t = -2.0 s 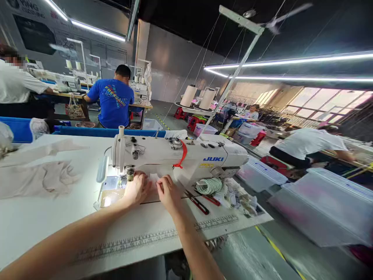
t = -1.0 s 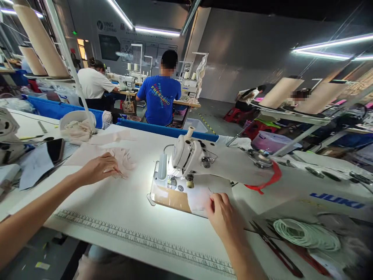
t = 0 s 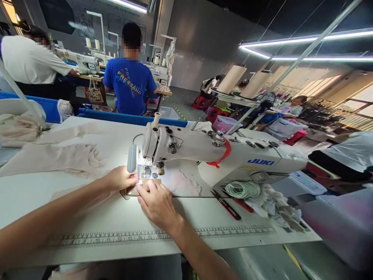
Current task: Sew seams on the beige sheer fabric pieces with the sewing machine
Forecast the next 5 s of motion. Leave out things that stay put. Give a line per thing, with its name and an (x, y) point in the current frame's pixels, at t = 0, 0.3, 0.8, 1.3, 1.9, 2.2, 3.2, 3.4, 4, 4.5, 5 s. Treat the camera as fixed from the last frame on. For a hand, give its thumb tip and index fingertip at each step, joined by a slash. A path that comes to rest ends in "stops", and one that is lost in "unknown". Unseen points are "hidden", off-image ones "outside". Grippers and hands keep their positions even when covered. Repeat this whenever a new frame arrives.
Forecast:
small pale fabric piece: (134, 189) (135, 189) (135, 189) hidden hidden hidden hidden hidden (121, 191) (130, 188) (130, 192)
beige sheer fabric panel: (87, 191) (91, 189) (92, 190) (87, 197) (91, 190) (91, 189) (91, 187) (84, 194) (81, 221) (67, 199) (67, 199)
beige sheer fabric panel: hidden hidden hidden hidden hidden hidden hidden hidden hidden (50, 160) (56, 180)
left hand: (137, 182)/(133, 184) (136, 181)/(133, 183) (137, 181)/(133, 183) (135, 193)/(139, 194) (139, 185)/(141, 182) (139, 185)/(139, 184) (137, 180)/(141, 177) (128, 173)/(127, 176) (96, 183)/(93, 194) (81, 171)/(89, 169) (83, 167)/(83, 168)
right hand: (141, 196)/(143, 195) (142, 196)/(143, 195) (144, 192)/(143, 191) (144, 192)/(143, 192) (155, 182)/(151, 180) (155, 182)/(151, 181) (157, 171)/(156, 178) (152, 181)/(149, 185) (128, 187)/(124, 182) (142, 182)/(142, 184) (143, 200)/(138, 197)

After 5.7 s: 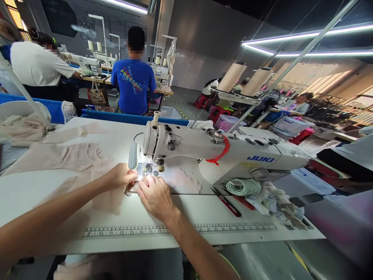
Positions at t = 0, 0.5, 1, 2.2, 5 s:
beige sheer fabric panel: (73, 198) (73, 198) (73, 198) (73, 190) outside
beige sheer fabric panel: (105, 191) (109, 191) (110, 193) (104, 181) (107, 267)
left hand: (135, 178)/(131, 183) (136, 177)/(133, 179) (136, 176)/(134, 179) (139, 183)/(139, 180) unknown
right hand: (139, 189)/(142, 188) (146, 187)/(147, 189) (143, 187)/(143, 184) (154, 181)/(150, 176) (132, 261)/(134, 266)

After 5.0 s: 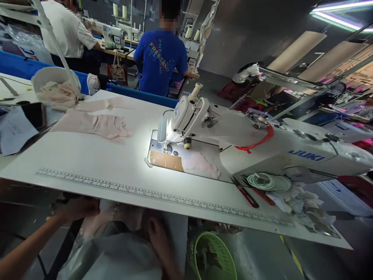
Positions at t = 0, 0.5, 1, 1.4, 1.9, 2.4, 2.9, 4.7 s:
small pale fabric piece: hidden (195, 160) (202, 159) (202, 155) (159, 156) (159, 158) (159, 158) hidden
beige sheer fabric panel: hidden hidden hidden hidden hidden (90, 125) (91, 132) (115, 154)
right hand: (146, 219)/(146, 223) (210, 170)/(205, 171) (209, 157)/(206, 161) (207, 160)/(204, 164) (207, 161)/(204, 164) (209, 159)/(206, 161) (173, 168)/(168, 165) (165, 166)/(165, 164)

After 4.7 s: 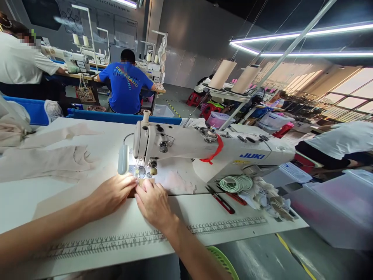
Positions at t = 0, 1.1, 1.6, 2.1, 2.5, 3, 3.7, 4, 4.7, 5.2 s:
small pale fabric piece: hidden hidden hidden hidden (125, 188) (116, 197) (126, 189) (126, 188) (123, 190) (126, 191)
beige sheer fabric panel: (73, 196) (82, 195) (80, 191) (75, 195) (57, 226) (25, 249) (42, 224) stops
beige sheer fabric panel: hidden hidden hidden hidden hidden hidden (37, 164) (42, 167) (82, 201) (98, 200)
right hand: (137, 194)/(137, 191) (150, 182)/(147, 179) (153, 170)/(150, 176) (152, 174)/(149, 176) (122, 192)/(131, 184) (130, 188)/(130, 195) (145, 185)/(142, 189) (149, 187)/(144, 187) (137, 199)/(132, 197) (138, 198)/(133, 195)

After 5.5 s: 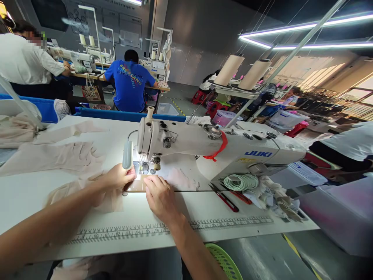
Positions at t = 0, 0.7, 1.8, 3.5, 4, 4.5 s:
small pale fabric piece: (135, 186) hidden hidden outside hidden hidden
beige sheer fabric panel: (65, 194) (63, 200) (66, 191) outside (70, 277) hidden
beige sheer fabric panel: (106, 194) (94, 187) (94, 181) outside (107, 261) hidden
left hand: (135, 176)/(130, 177) (131, 184)/(135, 186) (134, 181)/(138, 177) unknown
right hand: (149, 186)/(144, 188) (143, 187)/(140, 184) (154, 180)/(148, 177) outside (133, 264)/(133, 260) (184, 180)/(180, 181)

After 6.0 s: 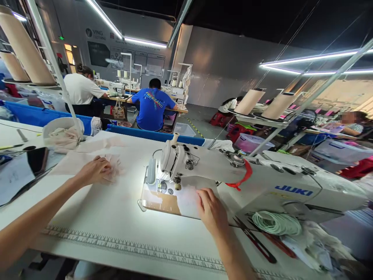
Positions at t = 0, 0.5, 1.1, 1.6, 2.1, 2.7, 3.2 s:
beige sheer fabric panel: (87, 165) (88, 173) (108, 196) (106, 197) (106, 198) (104, 204) (107, 199)
left hand: (109, 170)/(108, 171) (115, 171)/(111, 174) (153, 195)/(150, 197) (153, 193)/(151, 196) (152, 193)/(150, 195) (151, 209)/(156, 210) (152, 198)/(155, 196)
right hand: (201, 196)/(196, 195) (171, 210)/(165, 206) (155, 211)/(157, 210) (155, 212)/(156, 207) (162, 206)/(160, 207) (159, 207)/(157, 207) (172, 199)/(168, 197)

